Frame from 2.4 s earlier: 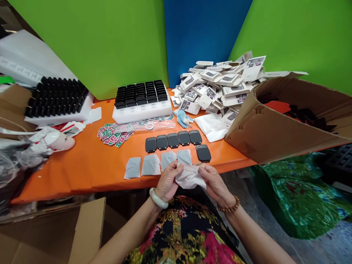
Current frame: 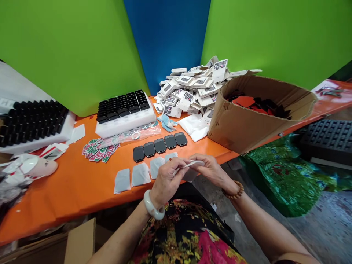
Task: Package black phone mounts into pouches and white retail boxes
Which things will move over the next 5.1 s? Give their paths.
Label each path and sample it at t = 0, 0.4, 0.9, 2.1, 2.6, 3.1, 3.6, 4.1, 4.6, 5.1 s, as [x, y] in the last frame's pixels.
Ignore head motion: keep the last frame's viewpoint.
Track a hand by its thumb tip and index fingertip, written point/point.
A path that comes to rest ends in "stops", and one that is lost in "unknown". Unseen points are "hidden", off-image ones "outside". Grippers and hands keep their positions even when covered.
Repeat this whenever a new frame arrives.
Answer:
black phone mount: [190, 175] [186, 166] hidden hidden hidden hidden hidden hidden hidden hidden
translucent white pouch: [190, 171] [187, 162] [185, 174] [185, 160] stops
translucent white pouch: hidden hidden hidden [194, 126] [182, 153] [156, 174] [143, 182] [143, 176] [129, 181] [128, 183]
left hand: [185, 166]/[188, 168] [187, 172]/[183, 163] [185, 165]/[182, 164] [178, 173]/[177, 173] [174, 149]/[179, 155] [155, 160]/[162, 163] [143, 163]/[148, 169] [136, 165]/[146, 167] [123, 172]/[127, 178] [126, 179]/[128, 180]
right hand: [189, 165]/[188, 162] [187, 153]/[190, 160] [183, 166]/[178, 161] [195, 133]/[195, 134] [181, 167]/[182, 172] [163, 160]/[165, 155] [149, 172]/[149, 161] [146, 163]/[153, 167] [133, 164]/[144, 166] [140, 160]/[137, 151]

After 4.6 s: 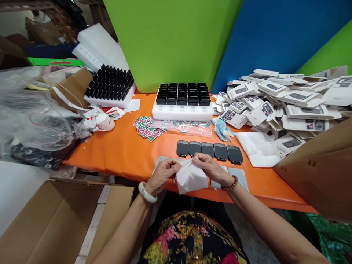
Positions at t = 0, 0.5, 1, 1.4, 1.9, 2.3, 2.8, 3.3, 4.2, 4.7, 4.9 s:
black phone mount: [183, 148] [181, 149] [190, 147] [207, 161] [209, 167] [211, 172] hidden hidden hidden hidden hidden
translucent white pouch: [191, 177] [179, 174] [184, 173] [202, 178] [220, 172] [208, 163] [192, 162] [169, 146] stops
translucent white pouch: hidden hidden hidden hidden hidden hidden hidden hidden [265, 146] [274, 158] [245, 170]
left hand: [182, 162]/[181, 169] [174, 167]/[175, 169] [180, 166]/[182, 168] [197, 167]/[199, 171] [213, 168]/[214, 172] [195, 163]/[193, 158] [193, 166]/[190, 164] [167, 153]/[162, 153] [192, 160]/[191, 157] [233, 162]/[232, 167] [243, 161]/[238, 166]
right hand: [193, 159]/[199, 165] [184, 153]/[183, 143] [192, 145]/[199, 142] [204, 163]/[211, 159] [218, 175]/[216, 151] [210, 151]/[212, 159] [193, 156]/[193, 144] [171, 141]/[171, 137] [258, 151]/[255, 151] [260, 162]/[258, 168] [234, 183]/[232, 189]

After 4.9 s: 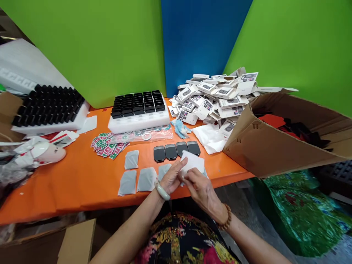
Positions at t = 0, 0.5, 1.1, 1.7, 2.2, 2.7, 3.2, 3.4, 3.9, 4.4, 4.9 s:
black phone mount: [159, 153] [159, 153] [159, 153] [159, 153] [157, 158] [162, 167] [161, 170] [160, 171] [158, 174] hidden hidden
translucent white pouch: [192, 164] [166, 184] [159, 188] [148, 190] [151, 188] [157, 185] [164, 176] [165, 175] [158, 167] [147, 173] [145, 160]
left hand: [187, 158]/[189, 162] [164, 167]/[167, 172] [153, 172]/[152, 176] [146, 186]/[145, 190] [147, 185]/[148, 185] [155, 181]/[157, 183] [163, 173]/[165, 176] [163, 170]/[164, 173] [159, 179]/[155, 171] [143, 168]/[143, 167] [141, 172]/[135, 172]
right hand: [186, 179]/[186, 186] [170, 168]/[173, 166] [162, 172]/[167, 180] [159, 164]/[158, 157] [158, 157]/[158, 151] [160, 170]/[165, 166] [168, 166]/[170, 159] [161, 174]/[162, 159] [152, 158]/[158, 162] [145, 166]/[144, 161] [144, 154]/[143, 150]

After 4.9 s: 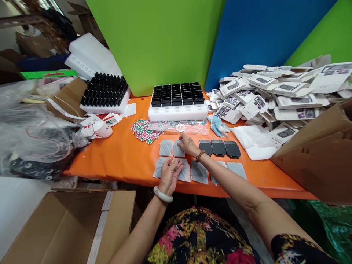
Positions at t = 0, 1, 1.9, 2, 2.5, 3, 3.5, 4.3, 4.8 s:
black phone mount: [205, 147] [205, 147] [205, 147] [205, 147] [205, 147] [205, 147] [213, 152] [214, 162] [214, 168]
translucent white pouch: hidden [268, 143] [223, 174] [221, 178] [204, 183] [203, 176] [204, 176] [235, 166] [215, 161]
left hand: [179, 159]/[173, 158] [232, 161]/[225, 160] [224, 163]/[216, 167] [220, 163]/[212, 168] [204, 167]/[199, 170] [198, 173]/[199, 174] [203, 170]/[206, 173] [231, 165]/[231, 167] [216, 172]/[212, 167]
right hand: [180, 143]/[179, 139] [264, 152]/[261, 155] [227, 167]/[227, 173] [225, 166]/[226, 174] [212, 165]/[215, 171] [207, 153]/[204, 142] [215, 150]/[217, 146] [230, 167]/[226, 153] [220, 150]/[219, 154]

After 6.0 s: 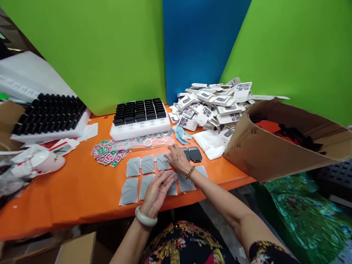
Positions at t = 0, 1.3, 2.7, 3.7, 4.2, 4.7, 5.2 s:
black phone mount: [185, 154] [185, 154] [183, 155] [194, 174] [194, 178] [195, 182] hidden
translucent white pouch: hidden [193, 188] [178, 188] [190, 186] [194, 181] [191, 174] [187, 178]
left hand: [167, 174]/[165, 172] [198, 175]/[195, 173] [177, 186]/[179, 188] [188, 183]/[192, 185] [197, 179]/[198, 181] [183, 171]/[182, 168] [189, 185]/[188, 182]
right hand: [168, 154]/[169, 150] [200, 180]/[205, 167] [185, 161]/[181, 150] [190, 176]/[193, 172] [199, 177]/[197, 170] [194, 165]/[194, 170] [188, 165]/[189, 157]

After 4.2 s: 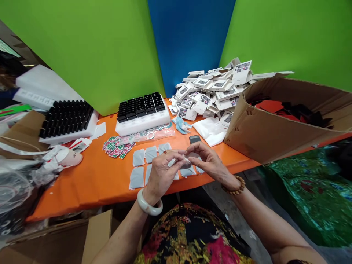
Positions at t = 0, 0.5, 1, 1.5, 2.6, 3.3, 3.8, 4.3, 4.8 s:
translucent white pouch: [186, 163] [184, 158] [182, 162] [181, 152] [178, 147] stops
translucent white pouch: hidden hidden hidden hidden [211, 132] [195, 166] [191, 181] [186, 185] [190, 180]
left hand: [186, 160]/[187, 162] [174, 155]/[174, 152] [184, 167]/[184, 166] [177, 161]/[177, 161] [185, 164]/[186, 162] [196, 150]/[196, 157] [191, 160]/[189, 165] [186, 158]/[187, 165] [184, 170]/[184, 174]
right hand: [188, 158]/[188, 153] [185, 149]/[187, 154] [180, 150]/[182, 143] [177, 147]/[179, 144] [212, 137]/[211, 139] [198, 178]/[200, 183] [195, 163]/[197, 165] [199, 160]/[197, 167] [192, 152]/[192, 147]

